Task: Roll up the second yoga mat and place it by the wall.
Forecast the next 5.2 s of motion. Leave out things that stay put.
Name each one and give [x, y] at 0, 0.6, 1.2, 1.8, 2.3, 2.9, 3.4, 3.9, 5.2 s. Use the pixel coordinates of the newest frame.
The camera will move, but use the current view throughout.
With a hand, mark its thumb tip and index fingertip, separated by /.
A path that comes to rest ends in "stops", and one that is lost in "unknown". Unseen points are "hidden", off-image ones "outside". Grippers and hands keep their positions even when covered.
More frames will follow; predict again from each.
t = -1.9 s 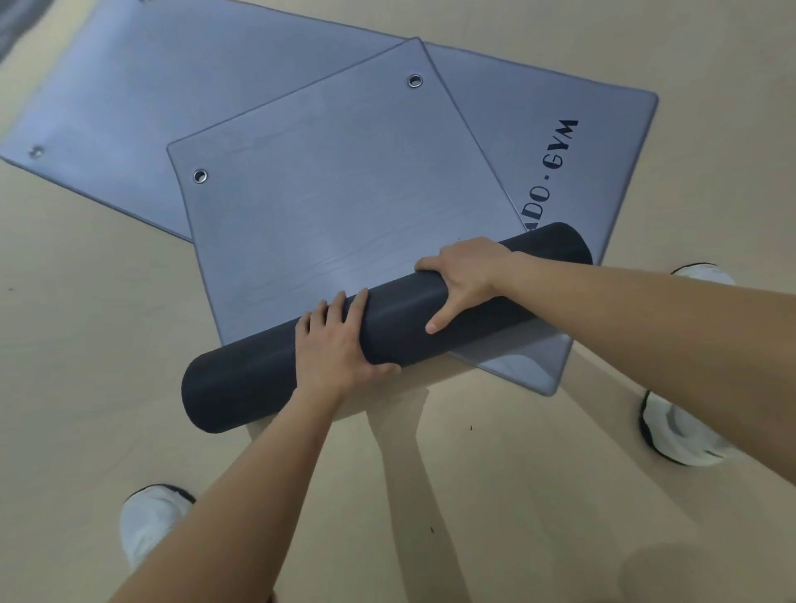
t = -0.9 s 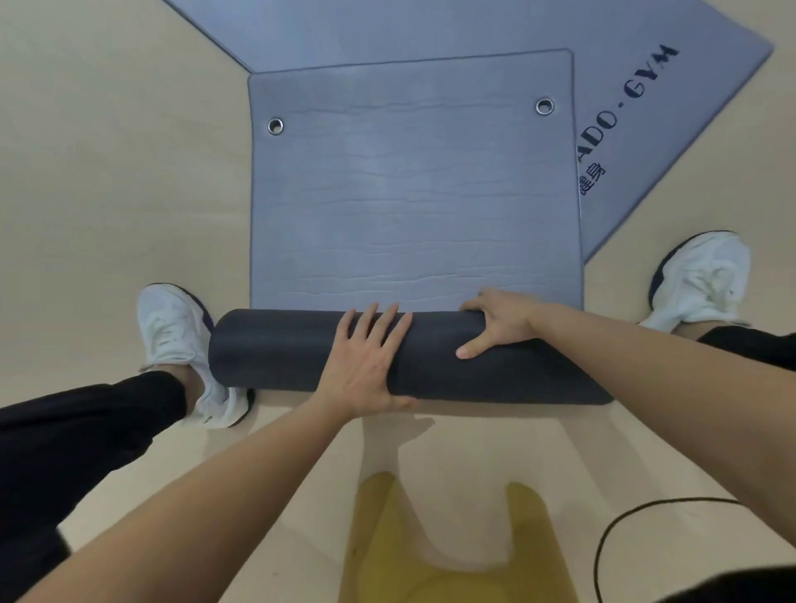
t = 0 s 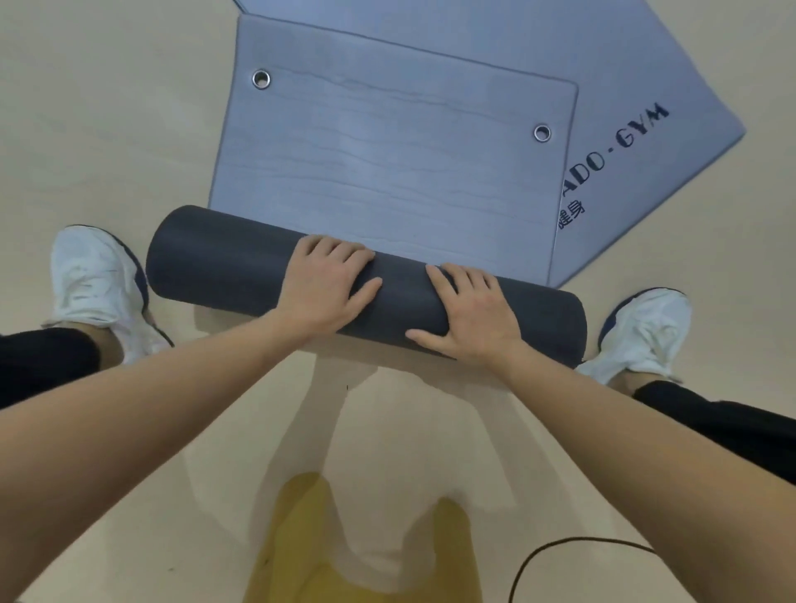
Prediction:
blue and black yoga mat: [379, 236] [385, 203] [400, 173] [416, 149] [416, 212] [398, 314] [407, 279] [406, 233] [414, 142]
left hand: [378, 280]/[363, 257] [404, 222]/[383, 192] [399, 239]/[391, 153] [411, 202]/[410, 123] [398, 264]/[392, 194] [381, 363]/[387, 295] [412, 316]/[414, 234] [423, 197]/[407, 161] [499, 253]/[493, 195]
right hand: [411, 326]/[437, 268] [424, 292]/[466, 224] [443, 216]/[462, 174] [445, 219]/[481, 139] [434, 277]/[465, 211] [430, 367]/[445, 305] [541, 261]/[562, 245] [535, 281]/[602, 230] [577, 234]/[611, 228]

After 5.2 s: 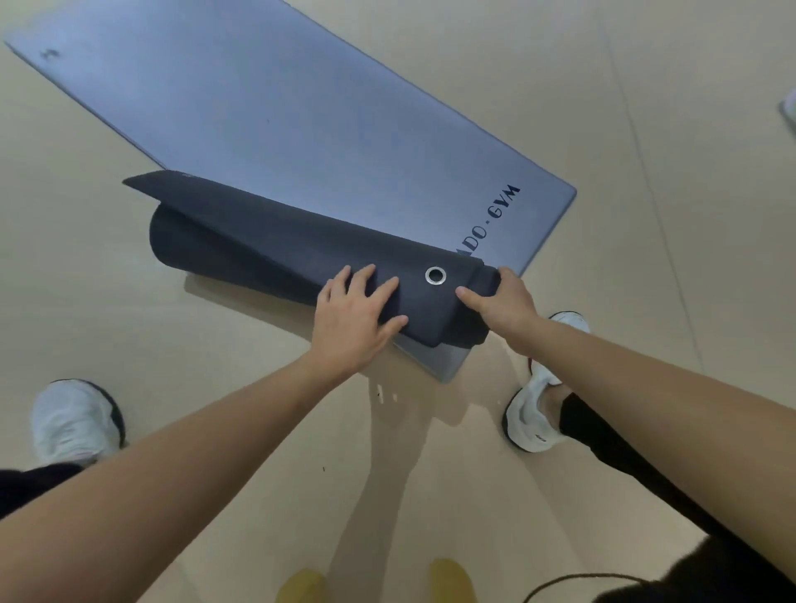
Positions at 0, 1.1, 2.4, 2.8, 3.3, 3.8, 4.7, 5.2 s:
blue and black yoga mat: [323, 255] [223, 278] [66, 118] [7, 142] hidden hidden hidden hidden
left hand: [404, 316]/[390, 276] [289, 349]/[199, 287] outside outside unknown
right hand: [456, 289]/[481, 279] [356, 261]/[309, 272] outside outside unknown

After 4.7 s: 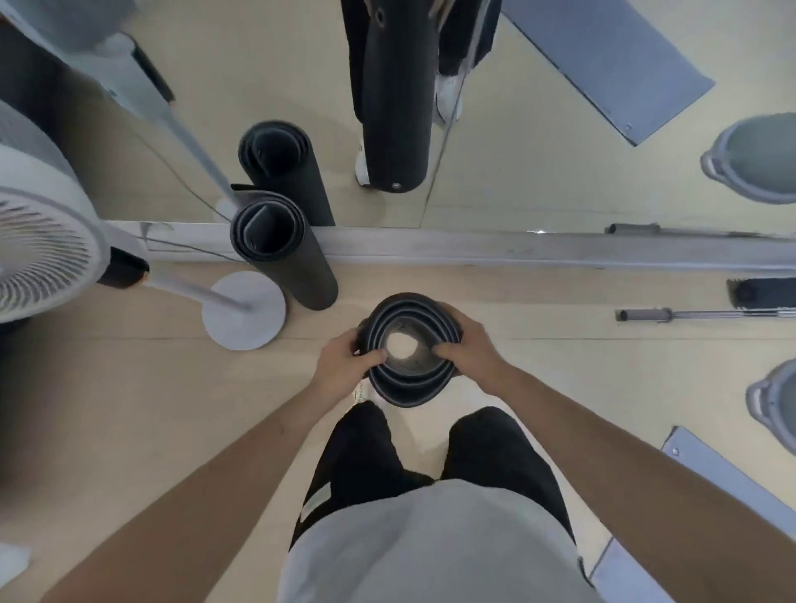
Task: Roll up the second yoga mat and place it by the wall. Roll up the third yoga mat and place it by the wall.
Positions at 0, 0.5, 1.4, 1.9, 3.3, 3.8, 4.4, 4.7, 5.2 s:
blue and black yoga mat: [408, 349] [376, 267] [359, 247] [359, 247] hidden hidden hidden hidden hidden
blue and black yoga mat: [709, 479] [709, 479] [709, 479] [709, 479] [709, 479] [709, 479] outside outside outside
left hand: [386, 353]/[380, 338] [343, 253]/[341, 250] [344, 274]/[346, 261] [439, 393]/[447, 390] outside outside outside outside outside
right hand: [439, 354]/[432, 307] [388, 260]/[384, 232] [394, 267]/[399, 263] [491, 434]/[493, 425] outside outside outside outside outside

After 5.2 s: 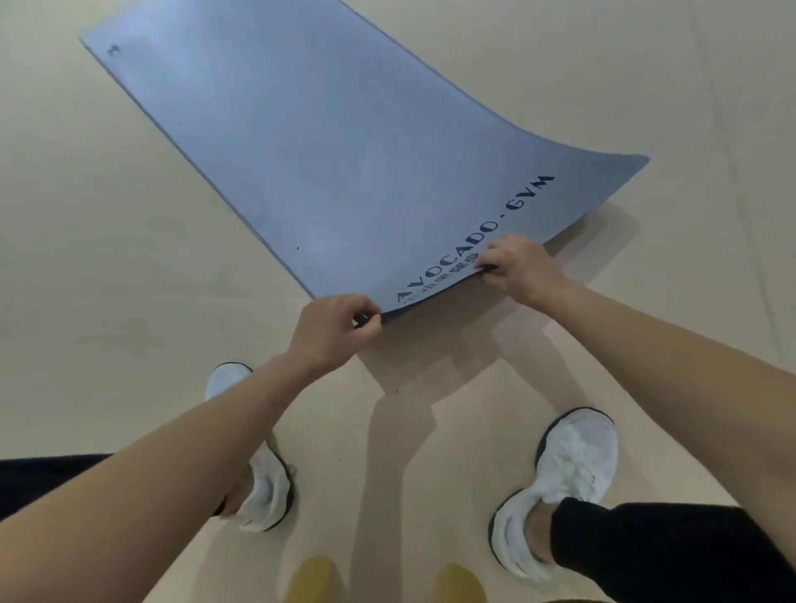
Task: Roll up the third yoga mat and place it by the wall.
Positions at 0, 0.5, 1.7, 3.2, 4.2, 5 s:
blue and black yoga mat: [336, 143] [217, 212] [252, 248] [300, 296] [300, 278] [281, 244]
left hand: [374, 317]/[375, 322] [280, 361]/[253, 349] [254, 412]/[259, 368] [302, 392]/[270, 397] [306, 398]/[284, 359] [284, 318]/[265, 298]
right hand: [484, 276]/[482, 268] [323, 337]/[342, 325] [347, 364]/[379, 365] [342, 378]/[383, 363] [344, 354]/[347, 318] [330, 322]/[341, 282]

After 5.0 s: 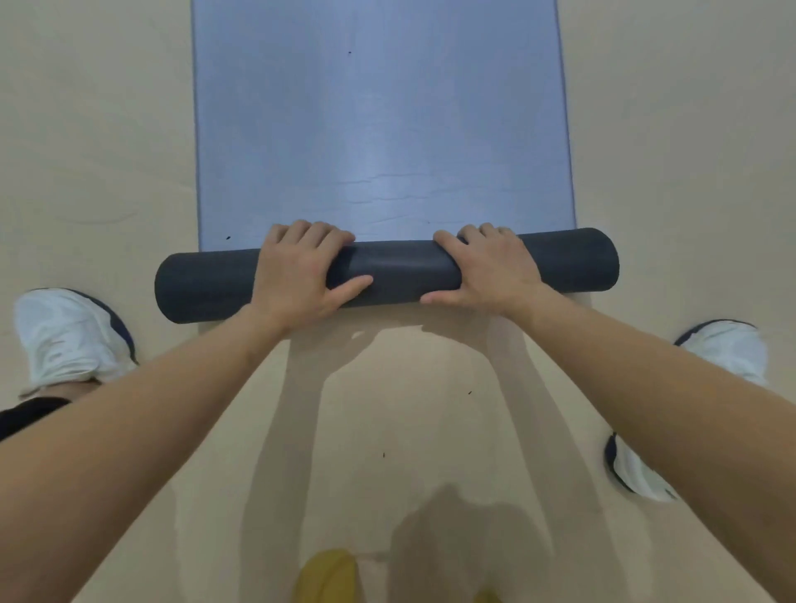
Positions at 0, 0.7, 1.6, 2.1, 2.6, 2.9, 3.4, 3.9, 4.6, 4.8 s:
blue and black yoga mat: [386, 168] [409, 225] [412, 309] [416, 291] [415, 272] [415, 251] [424, 225] [427, 187] [432, 143] [430, 141]
left hand: [368, 277]/[342, 238] [403, 401]/[368, 348] [398, 453]/[370, 391] [393, 447]/[376, 389] [402, 408]/[379, 351] [405, 368]/[378, 334] [394, 381]/[381, 321] [408, 300]/[394, 259] [422, 298]/[405, 205] [421, 288]/[405, 203]
right hand: [423, 296]/[444, 241] [446, 397]/[483, 361] [450, 524]/[444, 436] [463, 467]/[445, 380] [463, 408]/[466, 346] [448, 417]/[469, 357] [445, 357]/[459, 297] [470, 350]/[494, 297] [466, 291]/[488, 219] [467, 276]/[485, 221]

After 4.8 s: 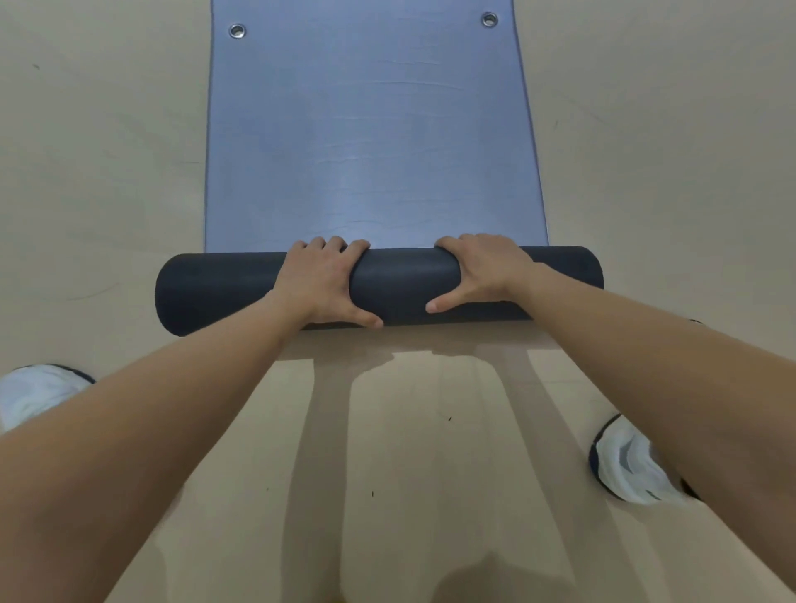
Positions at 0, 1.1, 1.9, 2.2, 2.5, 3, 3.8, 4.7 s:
blue and black yoga mat: [377, 193] [386, 359] [381, 339] [383, 338] [382, 326] [383, 303] [392, 257] [382, 441]
left hand: [385, 323]/[364, 248] [402, 551]/[377, 455] [399, 431]/[375, 395] [386, 454]/[364, 398] [390, 405]/[365, 364] [383, 320]/[366, 317] [392, 325]/[370, 246] [408, 544]/[367, 451]
right hand: [426, 307]/[439, 255] [438, 513]/[446, 461] [417, 501]/[423, 421] [417, 462]/[421, 388] [423, 414]/[437, 354] [441, 413]/[458, 333] [437, 337]/[446, 251] [461, 531]/[446, 434]

